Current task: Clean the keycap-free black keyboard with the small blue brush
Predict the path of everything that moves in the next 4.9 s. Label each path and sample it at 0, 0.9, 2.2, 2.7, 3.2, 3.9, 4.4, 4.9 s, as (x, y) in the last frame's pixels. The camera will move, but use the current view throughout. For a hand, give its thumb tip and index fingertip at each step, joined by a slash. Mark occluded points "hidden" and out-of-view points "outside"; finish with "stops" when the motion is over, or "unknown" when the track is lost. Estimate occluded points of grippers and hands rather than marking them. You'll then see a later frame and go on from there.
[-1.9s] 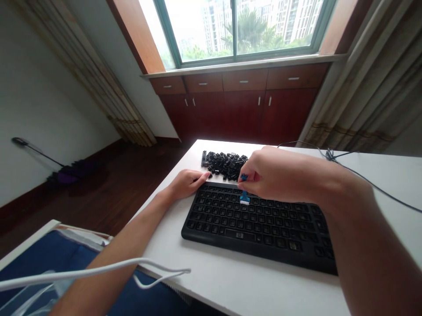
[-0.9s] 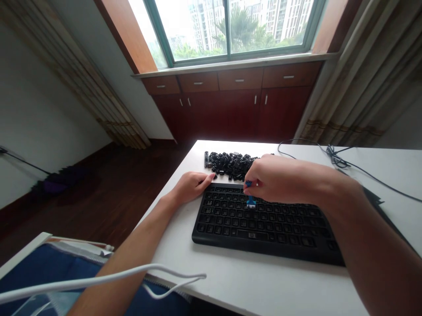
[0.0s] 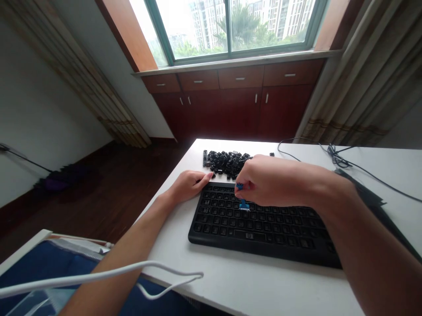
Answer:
small blue brush: (243, 200) (237, 197) (231, 193) (225, 202) (227, 199) stops
right hand: (244, 192)/(258, 195) (239, 185)/(244, 186) (232, 185)/(242, 184) (227, 194)/(235, 190) (226, 190)/(235, 190) (232, 188)/(239, 184) stops

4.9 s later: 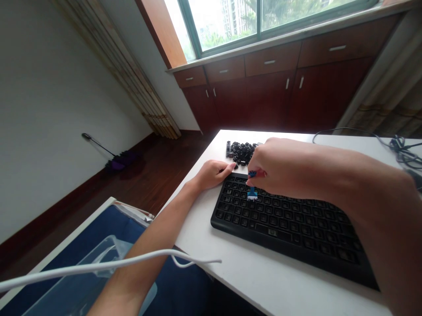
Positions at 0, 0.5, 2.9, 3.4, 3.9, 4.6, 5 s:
small blue brush: (252, 188) (245, 187) (225, 186) (227, 195) (225, 192) (224, 189) (226, 192)
right hand: (256, 180)/(262, 177) (248, 179)/(252, 176) (228, 180)/(238, 182) (228, 187)/(235, 187) (229, 184)/(237, 186) (226, 180)/(239, 184) (228, 184)/(233, 187)

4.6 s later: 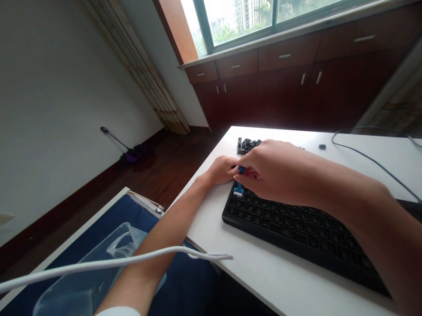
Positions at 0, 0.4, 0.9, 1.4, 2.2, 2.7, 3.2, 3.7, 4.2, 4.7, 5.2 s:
small blue brush: (239, 184) (240, 188) (240, 184) (240, 183) (261, 174) (262, 174) (262, 174) (262, 174) (261, 175) (255, 181) (238, 190)
right hand: (242, 175)/(255, 180) (243, 180)/(247, 183) (244, 178)/(249, 180) (243, 175)/(253, 177) (266, 169)/(280, 173) (270, 169)/(285, 173) (269, 169)/(284, 170) (269, 169)/(289, 172) (270, 169)/(290, 173) (258, 174)/(276, 178) (242, 183)/(241, 184)

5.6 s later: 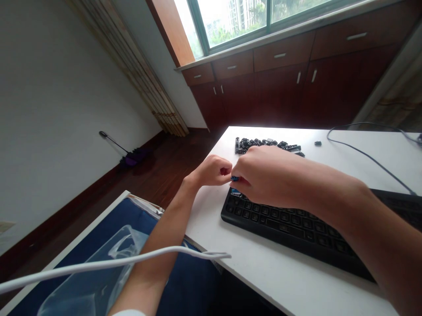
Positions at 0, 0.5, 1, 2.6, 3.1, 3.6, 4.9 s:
small blue brush: (235, 188) (238, 184) (240, 191) (237, 198) (242, 201) (248, 195) (247, 199)
left hand: (229, 176)/(220, 176) (230, 177)/(217, 177) (235, 167)/(223, 175) unknown
right hand: (239, 182)/(239, 185) (246, 178)/(251, 183) (242, 181)/(251, 182) (240, 192)/(244, 193) (242, 195)/(248, 195) (252, 189)/(261, 190) (255, 185)/(268, 188)

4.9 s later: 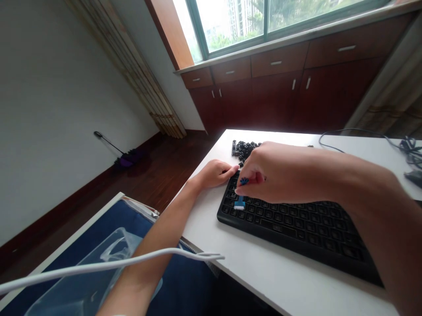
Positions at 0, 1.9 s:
small blue brush: (241, 198) (255, 203)

